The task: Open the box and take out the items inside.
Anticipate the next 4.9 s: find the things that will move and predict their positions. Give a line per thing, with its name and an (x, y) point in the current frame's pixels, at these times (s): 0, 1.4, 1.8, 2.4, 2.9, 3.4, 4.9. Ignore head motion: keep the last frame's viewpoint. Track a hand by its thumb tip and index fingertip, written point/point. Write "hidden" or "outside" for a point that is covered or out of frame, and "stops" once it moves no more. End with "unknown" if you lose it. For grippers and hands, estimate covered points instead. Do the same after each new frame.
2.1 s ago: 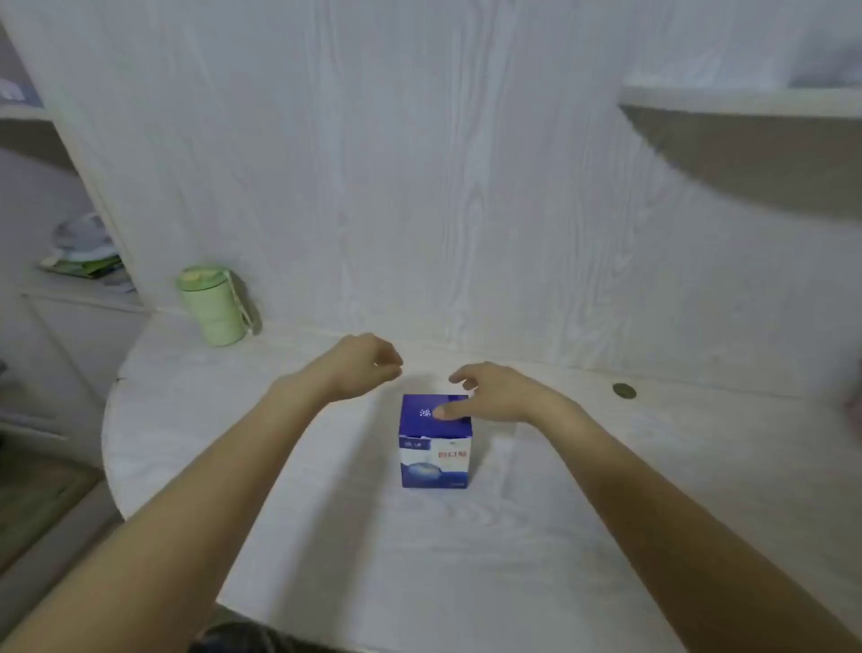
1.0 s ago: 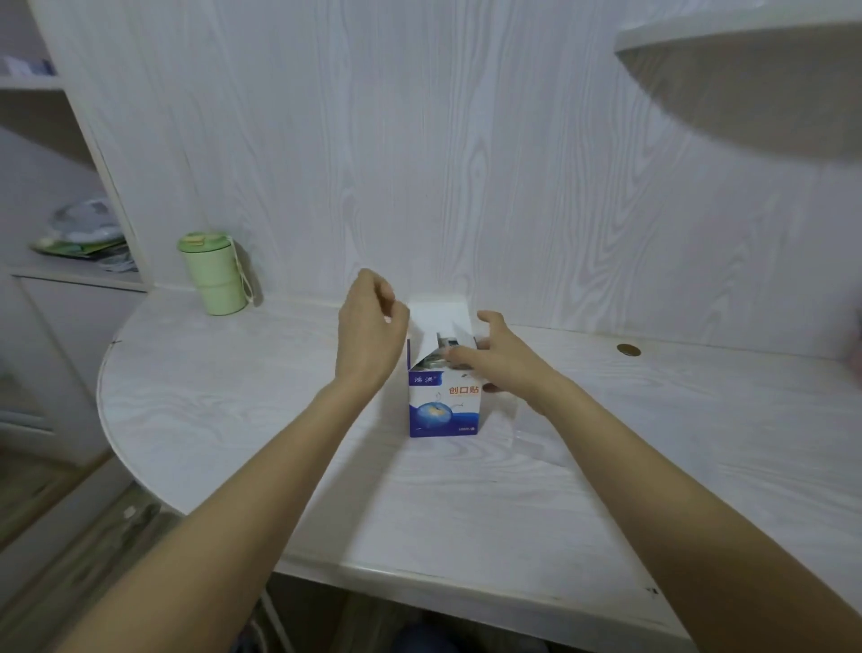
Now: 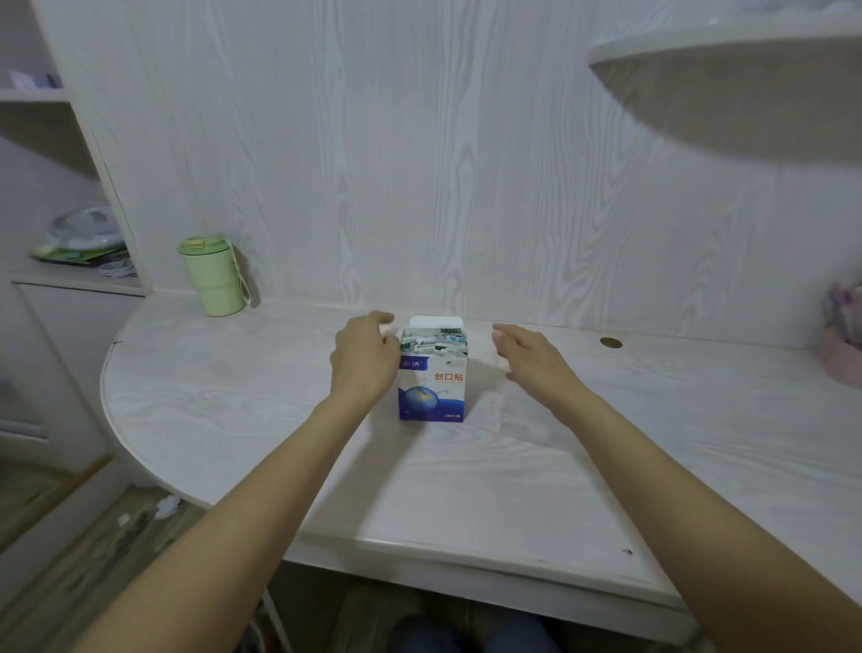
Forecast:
left hand: (379, 332)/(387, 312) (560, 431)/(543, 410) (593, 391)/(573, 377) (580, 343)/(602, 287) (609, 404)/(594, 366) (533, 323)/(555, 302) (440, 372)/(443, 331)
right hand: (493, 330)/(489, 325) (649, 442)/(633, 427) (658, 414)/(681, 355) (624, 394)/(636, 365) (632, 391)/(650, 374) (580, 334)/(571, 318) (455, 326)/(458, 322)

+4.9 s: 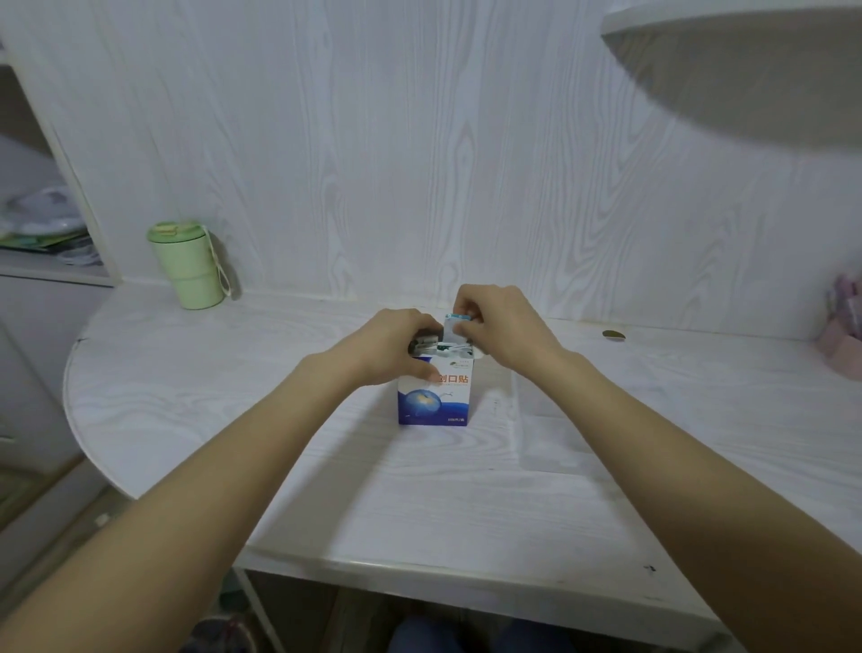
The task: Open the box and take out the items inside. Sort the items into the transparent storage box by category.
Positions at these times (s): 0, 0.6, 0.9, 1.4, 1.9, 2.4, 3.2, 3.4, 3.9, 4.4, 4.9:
bunch of mixed wrapped bandages: (458, 329) (487, 282) (547, 279) (618, 305) (581, 376) (540, 367) (533, 375) (535, 376) (536, 375) (543, 386) (536, 379)
green and white wrapped bandage: hidden hidden hidden hidden (619, 381) (570, 438) (557, 463) (558, 463) (560, 464) (569, 466) (569, 466)
left hand: (441, 374)/(443, 328) (489, 294)/(482, 304) (537, 285)/(529, 297) (600, 317)/(597, 327) (590, 363)/(590, 385) (544, 353)/(552, 371) (537, 363)/(540, 378) (539, 364)/(539, 378) (540, 364)/(540, 378) (551, 368)/(550, 396) (544, 366)/(545, 392)
right hand: (457, 324)/(461, 319) (499, 272)/(498, 269) (559, 281)/(565, 270) (626, 310)/(632, 294) (620, 376)/(623, 364) (585, 429)/(580, 424) (541, 427)/(557, 448) (542, 426)/(568, 457) (538, 425)/(559, 456) (568, 386)/(569, 383) (585, 377)/(585, 384)

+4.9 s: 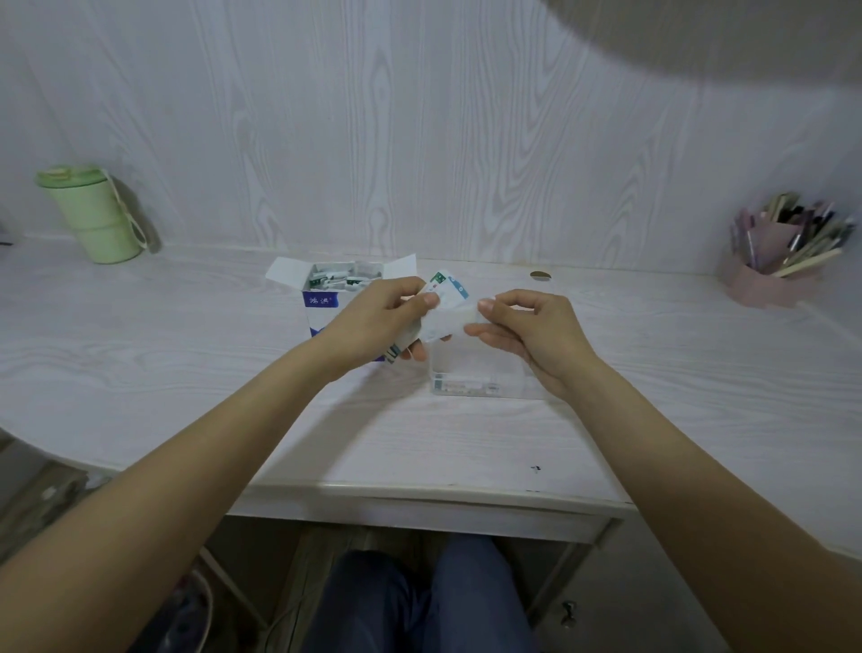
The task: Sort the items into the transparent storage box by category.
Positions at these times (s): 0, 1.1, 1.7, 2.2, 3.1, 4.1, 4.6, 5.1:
bunch of mixed wrapped bandages: (431, 304) (429, 302) (430, 302) (467, 301) (503, 317) (456, 323) (423, 310) (424, 312)
green and white wrapped bandage: (453, 320) (463, 385) (466, 388) (466, 388) (466, 388) (466, 388) (466, 388) hidden
blue and white wrapped bandage: hidden hidden hidden (501, 327) (554, 385) (532, 391) stops
green and white wrapped bandage: hidden hidden hidden hidden hidden (466, 348) (474, 363) (463, 383)
left hand: (438, 291)/(439, 316) (427, 289)/(434, 304) (431, 293)/(435, 305) (486, 294)/(486, 309) (512, 302)/(513, 319) (475, 318)/(475, 333) (435, 303)/(435, 319) (437, 305)/(437, 322)
right hand: (480, 302)/(480, 308) (487, 362)/(465, 362) (459, 350)/(452, 350) (532, 322)/(533, 318) (554, 355)/(569, 368) (482, 330)/(500, 314) (496, 349)/(489, 352) (481, 361)/(461, 364)

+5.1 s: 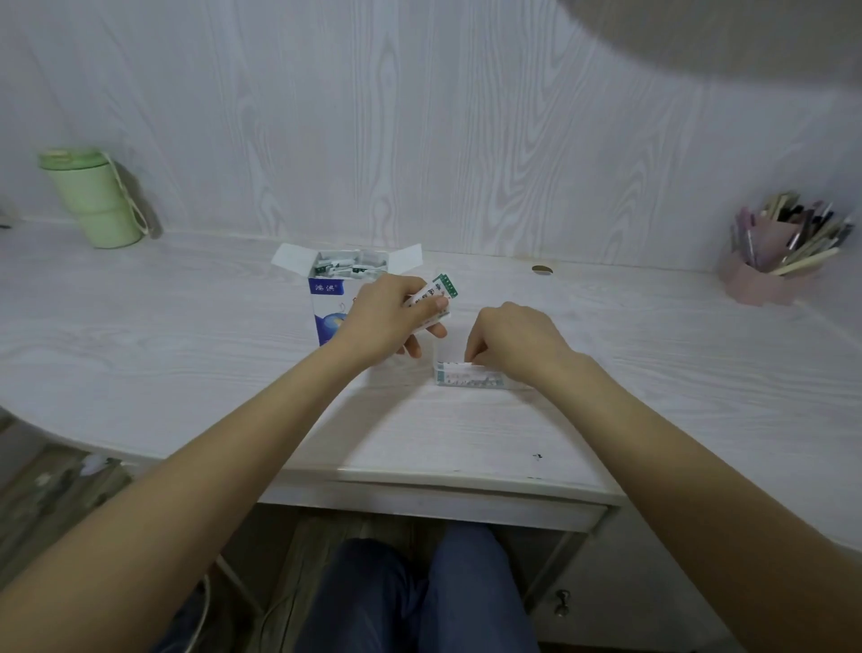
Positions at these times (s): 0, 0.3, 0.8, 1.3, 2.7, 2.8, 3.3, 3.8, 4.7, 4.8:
bunch of mixed wrapped bandages: (430, 300) (425, 297) (442, 310) (440, 300) (422, 285) (422, 285) (419, 284) (423, 299) stops
green and white wrapped bandage: hidden hidden (451, 319) (459, 333) (466, 369) (466, 370) (467, 372) (471, 372) hidden hidden
green and white wrapped bandage: hidden hidden hidden (453, 302) (444, 291) (444, 292) (445, 294) (467, 314) (465, 368) (468, 369)
left hand: (443, 294)/(442, 311) (445, 299)/(439, 308) (450, 290)/(459, 316) (462, 308)/(456, 298) (433, 291)/(430, 285) (436, 292)/(431, 286) (435, 295)/(433, 288) (444, 299)/(443, 297) (427, 294)/(441, 295) (432, 293)/(440, 292)
right hand: (484, 351)/(465, 353) (465, 334)/(457, 336) (465, 315)/(471, 299) (480, 313)/(486, 307) (477, 352)/(485, 350) (479, 354)/(486, 349) (476, 357)/(464, 363) (479, 306)/(477, 302) (485, 352)/(468, 356) (476, 349)/(461, 346)

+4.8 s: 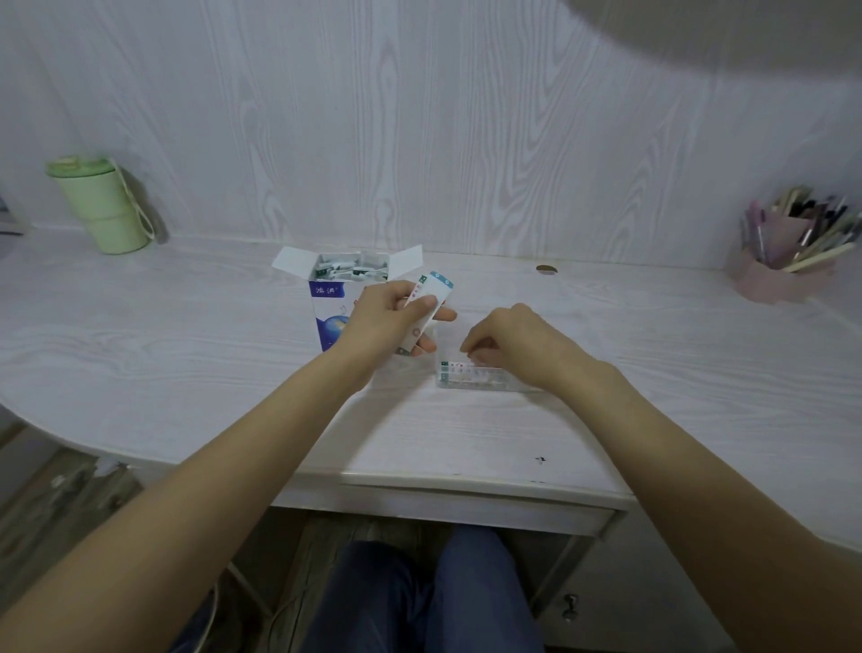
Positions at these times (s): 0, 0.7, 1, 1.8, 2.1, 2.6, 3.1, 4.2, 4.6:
bunch of mixed wrapped bandages: (424, 307) (486, 294) (508, 300) (508, 310) (508, 310) (497, 322) (487, 358) (472, 374) (472, 374)
blue and white wrapped bandage: hidden (551, 323) (568, 364) (558, 380) (555, 380) (559, 380) hidden hidden hidden
left hand: (433, 294)/(440, 293) (485, 282)/(502, 297) (504, 286)/(525, 300) (506, 297)/(527, 310) (506, 294)/(527, 307) (499, 312)/(515, 321) (452, 325)/(466, 321) (373, 261)/(387, 236) (350, 298)/(354, 254)
right hand: (478, 350)/(463, 348) (588, 325)/(583, 322) (597, 346)/(592, 345) (592, 354)/(570, 363) (588, 357)/(572, 359) (568, 349)/(538, 362) (506, 341)/(502, 343) (438, 244)/(430, 247) (382, 247)/(377, 249)

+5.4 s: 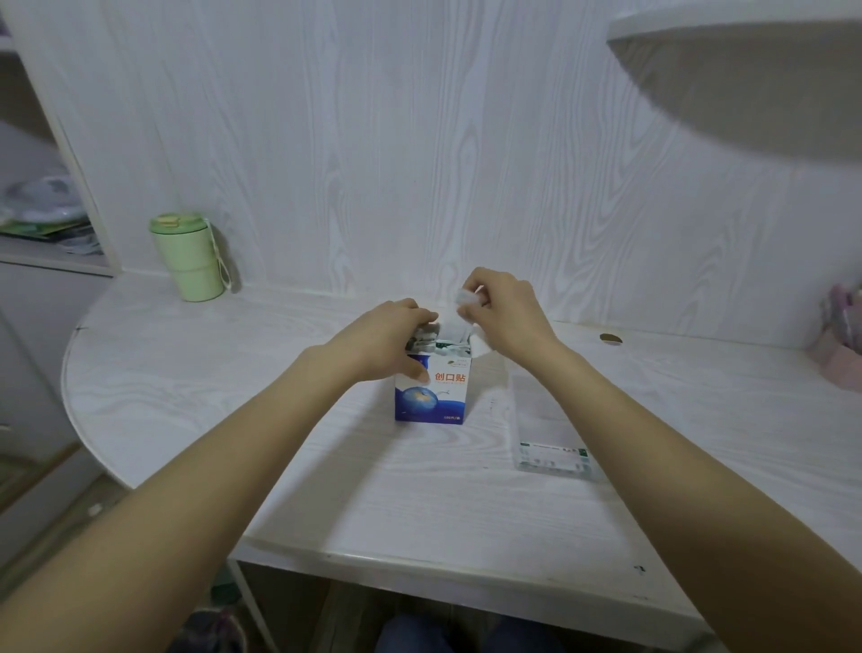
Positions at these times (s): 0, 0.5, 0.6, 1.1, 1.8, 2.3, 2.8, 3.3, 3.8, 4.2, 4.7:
bunch of white wrapped bandages: (459, 315) (520, 313) (534, 323) (554, 354) (537, 372) (536, 374) (540, 373) (528, 366) (535, 376) (543, 386) (540, 388)
green and white wrapped bandage: hidden hidden hidden (577, 369) (565, 453) (561, 455) (566, 457) hidden hidden hidden hidden
green and white wrapped bandage: hidden hidden hidden hidden hidden hidden (566, 397) (559, 445) (566, 455) (566, 455) hidden
green and white wrapped bandage: hidden hidden hidden hidden hidden hidden hidden hidden hidden (571, 390) (558, 445)
left hand: (427, 377)/(436, 306) (522, 304)/(513, 326) (532, 313)/(517, 352) (566, 354)/(569, 370) (546, 367)/(542, 392) (544, 375)/(537, 393) (540, 362)/(538, 402) (524, 354)/(533, 388) (532, 369)/(532, 397) (550, 370)/(555, 410) (532, 382)/(544, 374)
right hand: (461, 303)/(463, 299) (527, 305)/(535, 299) (543, 314)/(551, 303) (587, 354)/(583, 354) (586, 430)/(575, 431) (570, 421)/(549, 423) (583, 391)/(588, 387) (570, 418)/(577, 433) (569, 397)/(562, 400) (588, 387)/(585, 381) (584, 435)/(574, 434)

